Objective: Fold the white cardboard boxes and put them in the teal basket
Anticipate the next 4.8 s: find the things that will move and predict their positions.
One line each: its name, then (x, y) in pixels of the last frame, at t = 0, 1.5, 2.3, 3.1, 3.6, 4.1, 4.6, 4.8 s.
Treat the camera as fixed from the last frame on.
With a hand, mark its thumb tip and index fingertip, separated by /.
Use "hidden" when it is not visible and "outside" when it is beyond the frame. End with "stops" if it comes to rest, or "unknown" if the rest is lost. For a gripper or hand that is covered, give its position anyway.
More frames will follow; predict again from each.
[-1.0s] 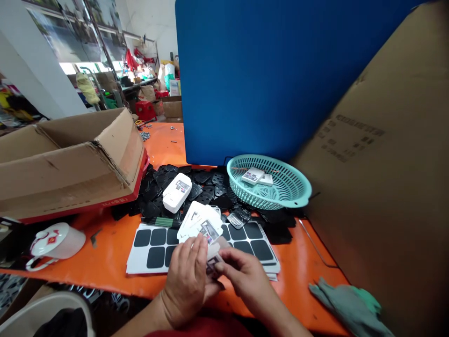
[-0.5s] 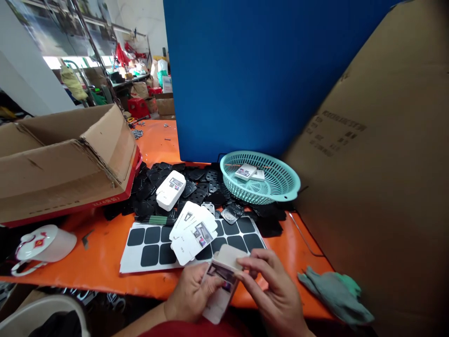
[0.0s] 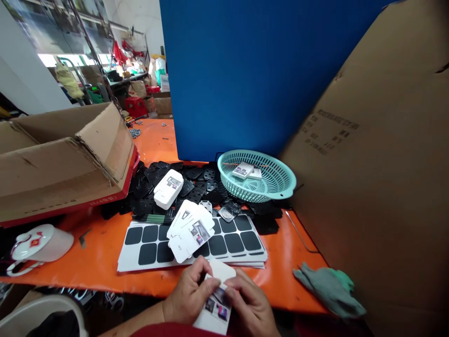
white printed cardboard box: (216, 300) (259, 178) stops
white printed cardboard box: (192, 238) (193, 230) (200, 234) (218, 254) (217, 263) (217, 293) (213, 317) (216, 314)
left hand: (216, 278)/(213, 280) (199, 246)/(190, 216) (192, 235)/(195, 221) (221, 274)/(217, 247) (215, 275)/(217, 263) (213, 279)/(213, 257) (214, 287)/(216, 278) (217, 276)/(214, 280)
right hand: (229, 283)/(224, 285) (262, 197)/(254, 196) (204, 232)/(208, 233) (216, 259)/(219, 267) (224, 258)/(226, 260) (231, 280)/(227, 282) (225, 293)/(223, 295) (221, 285)/(222, 289)

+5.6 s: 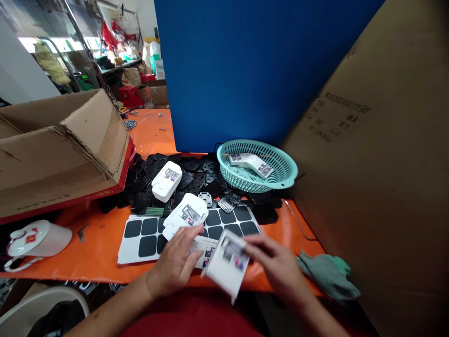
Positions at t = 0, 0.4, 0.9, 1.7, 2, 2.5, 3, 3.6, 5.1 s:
white printed cardboard box: (228, 263) (244, 164) stops
white printed cardboard box: (203, 251) (215, 237) (216, 259) (213, 259) (209, 238) (210, 291) (209, 303) (204, 305) (262, 169)
left hand: (200, 254)/(211, 237) (204, 244)/(208, 247) (208, 257)/(215, 247) (211, 253)/(215, 252) (207, 238)/(209, 234) (208, 266)/(207, 265) (210, 263)/(207, 270) (196, 278)/(205, 273) (189, 236)/(176, 210)
right hand: (246, 241)/(243, 237) (239, 235)/(237, 232) (228, 260)/(228, 255) (234, 251)/(232, 238) (226, 238)/(225, 227) (225, 271)/(220, 275) (220, 273)/(219, 273) (219, 291)/(213, 280) (199, 222)/(204, 209)

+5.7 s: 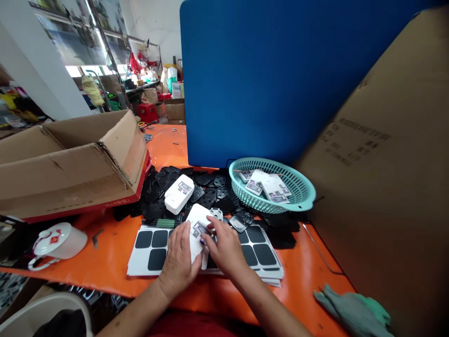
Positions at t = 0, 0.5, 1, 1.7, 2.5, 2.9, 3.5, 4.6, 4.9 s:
white printed cardboard box: (199, 232) (210, 232) (220, 247) (252, 279) (244, 320) (242, 326) (247, 333) (274, 181) (274, 181)
left hand: (195, 250)/(190, 224) (195, 249)/(203, 232) (211, 255)/(220, 239) (223, 274)/(234, 245) (239, 306)/(237, 280) (236, 300)/(233, 294) (241, 297)/(236, 300) (214, 241)/(215, 214) (210, 238)/(214, 213)
right hand: (206, 234)/(205, 218) (204, 254)/(203, 240) (217, 254)/(224, 259) (249, 285)/(245, 282) (251, 300)/(247, 295) (252, 303)/(248, 284) (250, 305)/(249, 308) (239, 240)/(238, 231) (232, 225)/(233, 218)

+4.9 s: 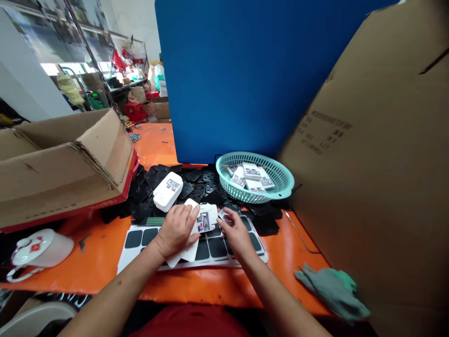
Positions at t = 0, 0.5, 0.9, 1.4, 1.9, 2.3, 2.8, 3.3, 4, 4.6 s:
white printed cardboard box: (203, 219) (210, 220) (213, 217) (228, 256) (228, 278) (228, 279) (222, 290) (226, 299) (220, 312) (215, 325)
left hand: (198, 231)/(201, 207) (200, 231)/(206, 209) (203, 226)/(205, 202) (211, 253)/(222, 236) (228, 285)/(224, 285) (230, 306)/(222, 265) (219, 278)/(224, 277) (219, 286)/(215, 254) (222, 283)/(218, 286) (222, 293)/(214, 291)
right hand: (218, 218)/(220, 211) (221, 214)/(222, 213) (223, 218)/(222, 208) (229, 269)/(226, 259) (229, 284)/(227, 293) (217, 290)/(224, 303) (233, 270)/(230, 260) (243, 287)/(242, 266) (236, 288)/(237, 299) (233, 299)/(230, 301)

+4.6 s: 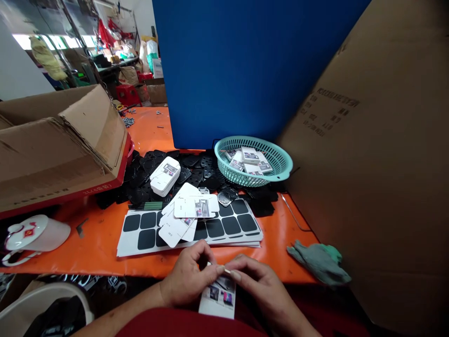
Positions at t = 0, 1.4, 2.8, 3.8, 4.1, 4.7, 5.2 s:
white printed cardboard box: (219, 295) (224, 142) stops
white printed cardboard box: (196, 207) (208, 202) (219, 267) (212, 285) (205, 281) (212, 268) (234, 149)
white printed cardboard box: hidden hidden (182, 215) (182, 215) (182, 215) (182, 215) (186, 206)
left hand: (221, 268)/(213, 266) (204, 216)/(206, 187) (217, 256)/(220, 245) (214, 255)/(211, 261) (202, 254)/(202, 263) (201, 260)/(202, 235) (182, 219)/(179, 196)
right hand: (231, 273)/(229, 274) (224, 210)/(224, 202) (235, 257)/(231, 248) (220, 260)/(224, 265) (222, 274)/(214, 259) (232, 251)/(227, 245) (206, 216)/(204, 206)

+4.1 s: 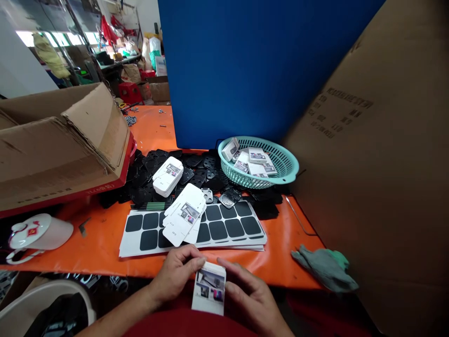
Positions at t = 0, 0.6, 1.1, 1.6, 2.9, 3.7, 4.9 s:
white printed cardboard box: (210, 288) (217, 274) (240, 150) hidden hidden hidden hidden
white printed cardboard box: (184, 216) (184, 216) (190, 208) (209, 232) (220, 274) (217, 291) (269, 155)
white printed cardboard box: hidden hidden hidden (189, 218) (189, 218) (189, 218) (198, 224)
left hand: (206, 258)/(205, 267) (205, 265)/(206, 238) (185, 221)/(183, 198) (192, 239)/(204, 225) (217, 266)/(215, 246) (221, 260)/(218, 265) (193, 224)/(195, 209)
right hand: (226, 280)/(218, 263) (237, 256)/(231, 250) (210, 220)/(208, 209) (207, 251)/(208, 241) (232, 263)/(227, 259) (230, 272)/(230, 272) (207, 227)/(208, 214)

